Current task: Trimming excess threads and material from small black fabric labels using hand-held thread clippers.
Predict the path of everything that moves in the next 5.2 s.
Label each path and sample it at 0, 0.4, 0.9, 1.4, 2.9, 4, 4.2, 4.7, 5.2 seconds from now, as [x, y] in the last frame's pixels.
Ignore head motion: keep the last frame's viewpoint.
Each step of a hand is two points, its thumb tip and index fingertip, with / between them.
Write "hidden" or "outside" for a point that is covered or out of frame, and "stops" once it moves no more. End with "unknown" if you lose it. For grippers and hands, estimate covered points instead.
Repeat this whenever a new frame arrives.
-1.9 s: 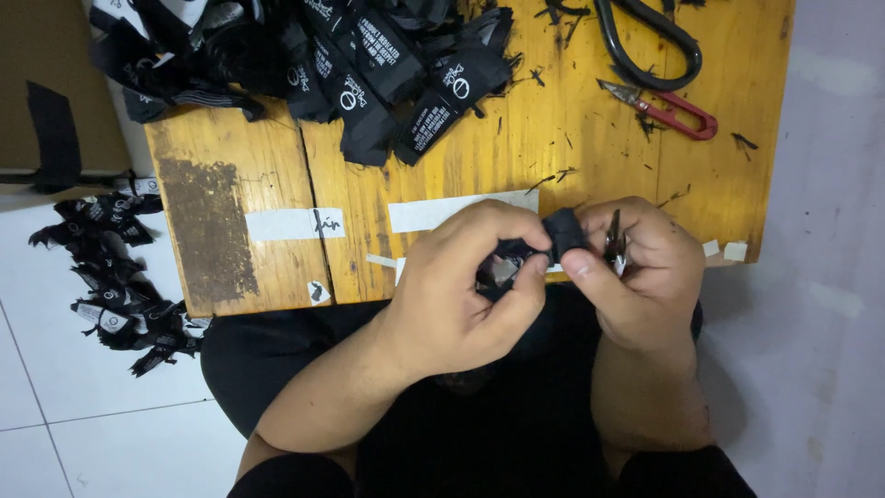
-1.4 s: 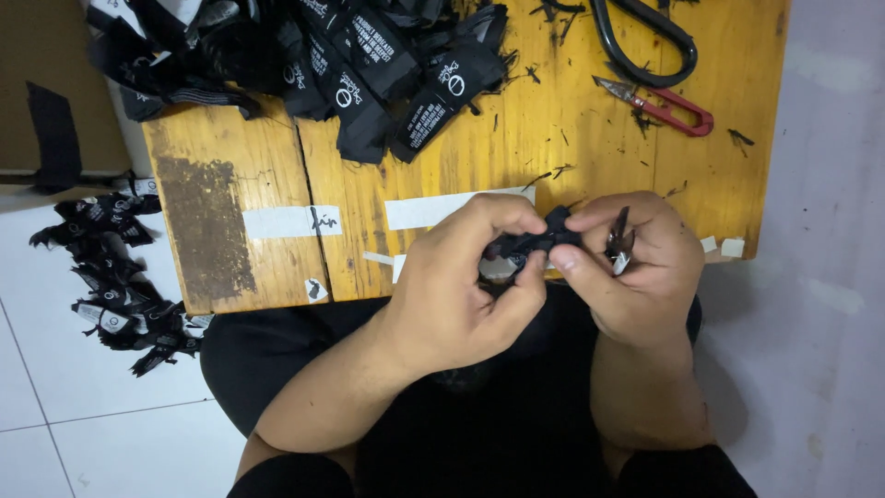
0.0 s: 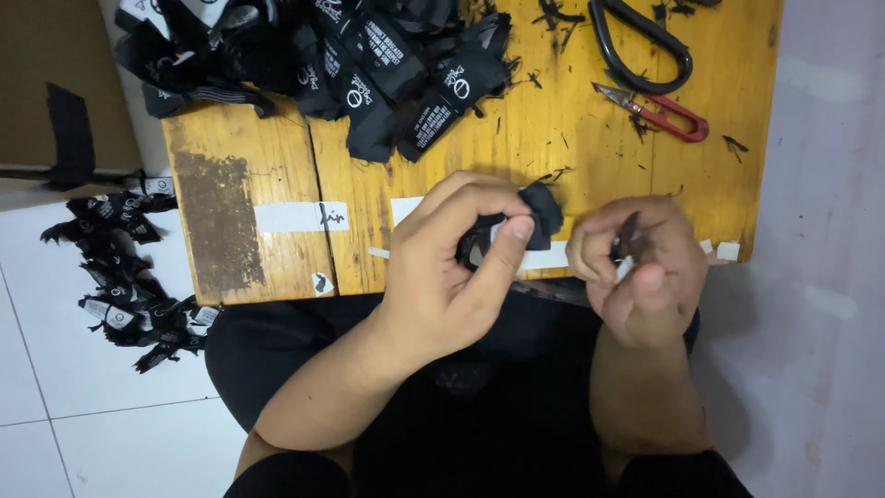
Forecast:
bunch of black fabric labels: [519, 228] [520, 207] [528, 210] [533, 215] [523, 229] [533, 223] [532, 223] [533, 228] [517, 221]
thread clippers with dark blades and white handle: [625, 249] [576, 248] [578, 247] [577, 246] [603, 247] [633, 236] [632, 236] [627, 234] [627, 227]
left hand: [525, 227]/[528, 214] [518, 216]/[520, 198] [521, 225]/[530, 205] [528, 229]/[533, 210] [546, 255]/[531, 236] [529, 242]/[533, 206] [534, 236]/[530, 210] [542, 244]/[543, 215] [528, 231]/[522, 212]
right hand: [652, 271]/[596, 223] [554, 255]/[555, 230] [555, 251]/[559, 228] [555, 248]/[559, 230] [560, 245]/[568, 233] [590, 241]/[586, 231] [590, 244]/[587, 225] [577, 240]/[584, 226] [594, 237]/[584, 225]

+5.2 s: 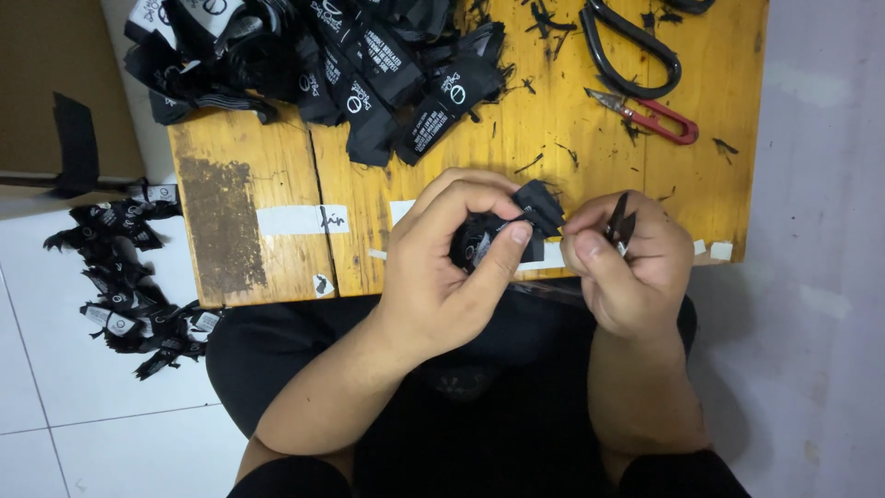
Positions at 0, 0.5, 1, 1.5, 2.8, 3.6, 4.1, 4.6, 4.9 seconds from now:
bunch of black fabric labels: [512, 225] [518, 233] [517, 243] [514, 226] [519, 233] [514, 232] [516, 233] [506, 234] [507, 236]
thread clippers with dark blades and white handle: [619, 231] [604, 251] [601, 271] [628, 250] [615, 244] [607, 248] [616, 249] [623, 239] [613, 243]
left hand: [522, 234]/[515, 216] [530, 247]/[526, 235] [514, 267]/[536, 240] [505, 261]/[529, 255] [529, 241]/[534, 220] [532, 242]/[533, 215] [536, 249]/[546, 217] [530, 248]/[530, 235] [534, 250]/[531, 239]
right hand: [587, 241]/[577, 230] [557, 250]/[566, 235] [549, 271]/[560, 262] [593, 253]/[580, 240] [547, 256]/[572, 221] [551, 246]/[564, 233] [558, 248]/[576, 236] [570, 242]/[573, 225] [557, 259]/[566, 225]

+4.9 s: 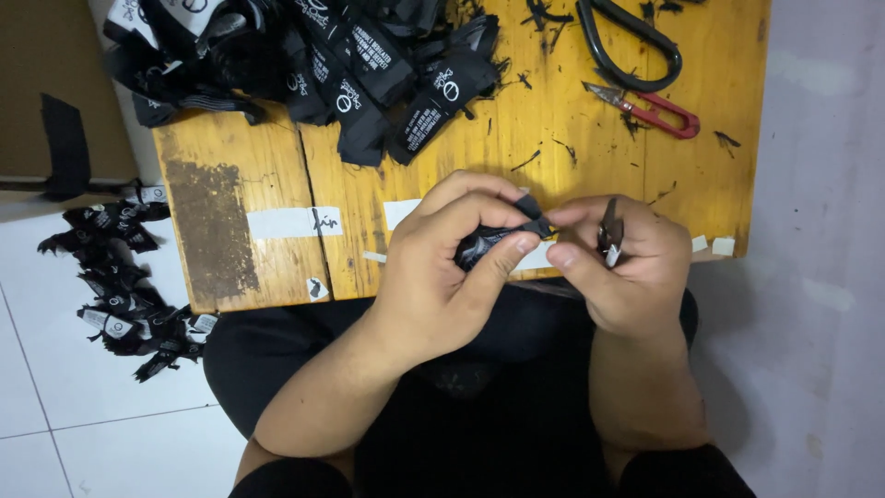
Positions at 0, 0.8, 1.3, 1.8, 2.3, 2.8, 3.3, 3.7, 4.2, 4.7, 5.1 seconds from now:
bunch of black fabric labels: [501, 231] [482, 216] [475, 214] [469, 229] [472, 229] [474, 224] [474, 223] [470, 225] [482, 239] stops
thread clippers with dark blades and white handle: [610, 237] [615, 236] [568, 236] [554, 238] [559, 240] [557, 237] [562, 231] [556, 236] stops
left hand: [528, 245]/[525, 234] [510, 224]/[510, 210] [503, 224]/[497, 208] [503, 233]/[502, 222] [505, 232]/[505, 221] [504, 230]/[505, 213] [503, 228]/[504, 211] [504, 225]/[505, 208] [516, 233]/[522, 215] stops
right hand: [553, 254]/[562, 219] [640, 232]/[583, 203] [551, 244]/[539, 215] [554, 250]/[538, 230] [551, 250]/[536, 232] [549, 246]/[540, 229] [557, 238]/[540, 220] [557, 247]/[540, 229] [554, 248]/[538, 229] [553, 248]/[535, 231] [551, 245]/[538, 241]

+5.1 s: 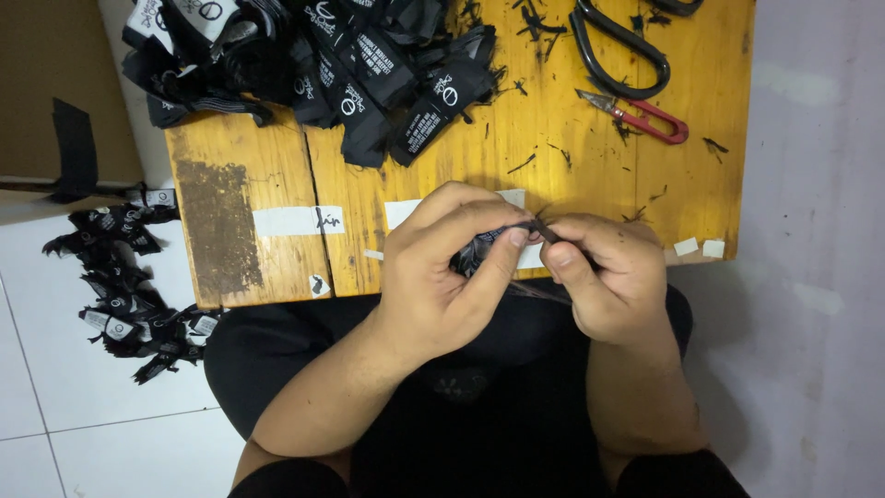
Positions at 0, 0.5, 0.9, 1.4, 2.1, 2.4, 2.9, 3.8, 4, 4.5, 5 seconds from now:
bunch of black fabric labels: [485, 242] [506, 221] [511, 223] [516, 230] [508, 206] [495, 206] [485, 231] [512, 300] [509, 309] [506, 314] [507, 319]
thread clippers with dark blades and white handle: [559, 241] [620, 211] [603, 236] [676, 204] [578, 193] [589, 209] [585, 204] [575, 288] [575, 293] [565, 282] [566, 287]
left hand: [520, 237]/[525, 220] [518, 248]/[540, 256] [507, 254]/[541, 254] [507, 246]/[506, 257] [503, 216]/[496, 235] [491, 217]/[483, 229] [506, 239]/[471, 259] [536, 303]/[533, 284] [533, 308]/[534, 292] [527, 317]/[525, 301] [531, 320]/[527, 303]
right hand: [551, 247]/[539, 244] [593, 230]/[588, 204] [559, 245]/[560, 230] [630, 211]/[632, 203] [543, 198]/[540, 171] [610, 179]/[556, 169] [579, 213]/[565, 194] [580, 299]/[550, 297] [582, 304]/[557, 305] [568, 300]/[554, 295] [568, 299]/[555, 300]

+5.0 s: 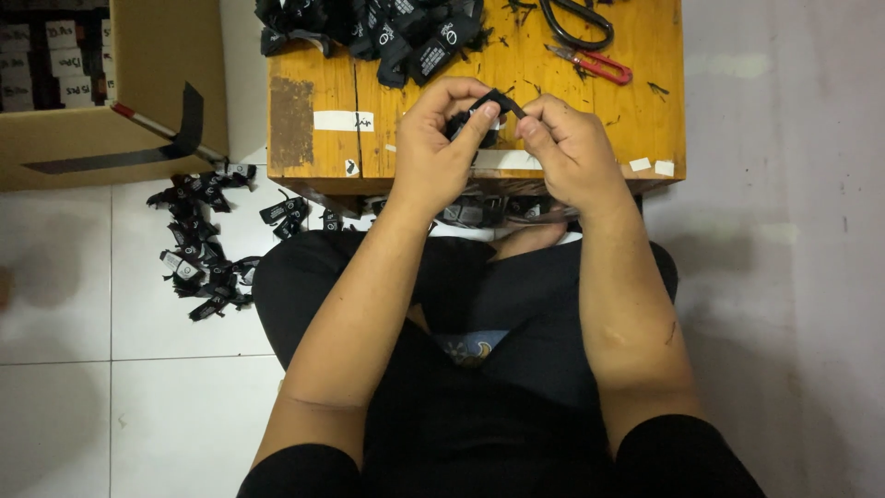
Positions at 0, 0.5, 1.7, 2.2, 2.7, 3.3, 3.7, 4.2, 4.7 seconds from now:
bunch of black fabric labels: [477, 112] [480, 111] [490, 123] [488, 118] [497, 116] [498, 112] [495, 114] [493, 115] [501, 118]
thread clippers with dark blades and white handle: [523, 115] [522, 111] [529, 120] [532, 100] [541, 131] [589, 92] [550, 122] [560, 121] [549, 101]
left hand: [494, 113]/[488, 94] [492, 112]/[486, 94] [500, 124]/[500, 114] [495, 117]/[496, 106] [470, 143]/[504, 90] [497, 127]/[501, 94] [488, 128]/[494, 98] [483, 130]/[482, 108] [495, 140]/[485, 89]
right hand: [525, 125]/[518, 133] [526, 120]/[519, 128] [522, 125]/[518, 130] [535, 106]/[525, 122] [493, 166]/[516, 103] [567, 96]/[559, 92] [506, 150]/[523, 108] [520, 137]/[529, 102] [546, 116]/[532, 97]

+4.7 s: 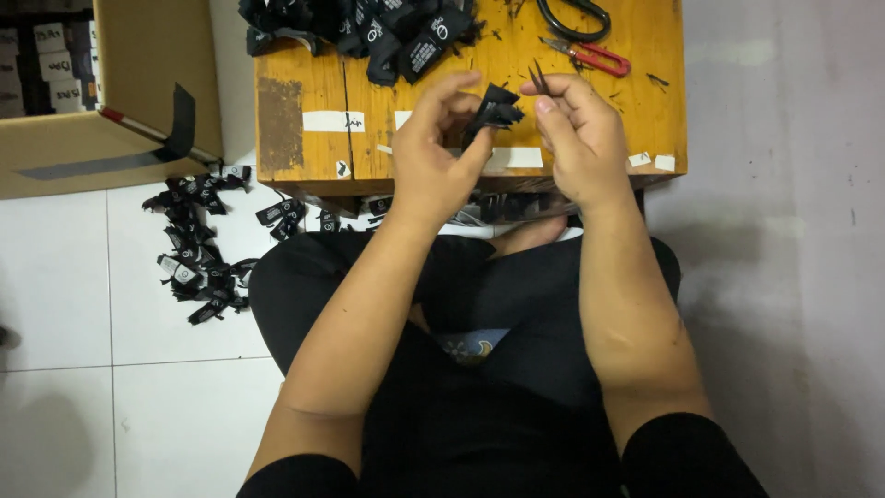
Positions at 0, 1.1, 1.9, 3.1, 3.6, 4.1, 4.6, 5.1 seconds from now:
bunch of black fabric labels: [492, 111] [499, 117] [496, 117] [502, 111] [504, 112] [506, 110] [517, 128] [506, 130]
thread clippers with dark blades and white handle: [545, 91] [536, 120] [536, 122] [539, 117] [536, 124] [547, 110] [571, 122] [557, 142]
left hand: [488, 134]/[473, 80] [489, 131]/[490, 110] [486, 130]/[490, 109] [499, 127]/[503, 92] [499, 127]/[506, 96] [499, 127]/[505, 93] [497, 138]/[498, 92] [491, 119]/[492, 105]
right hand: [542, 107]/[527, 87] [528, 137]/[523, 115] [530, 140]/[524, 118] [539, 136]/[530, 117] [533, 139]/[525, 122] [549, 125]/[534, 114] [543, 131]/[546, 116] [533, 148]/[536, 133]

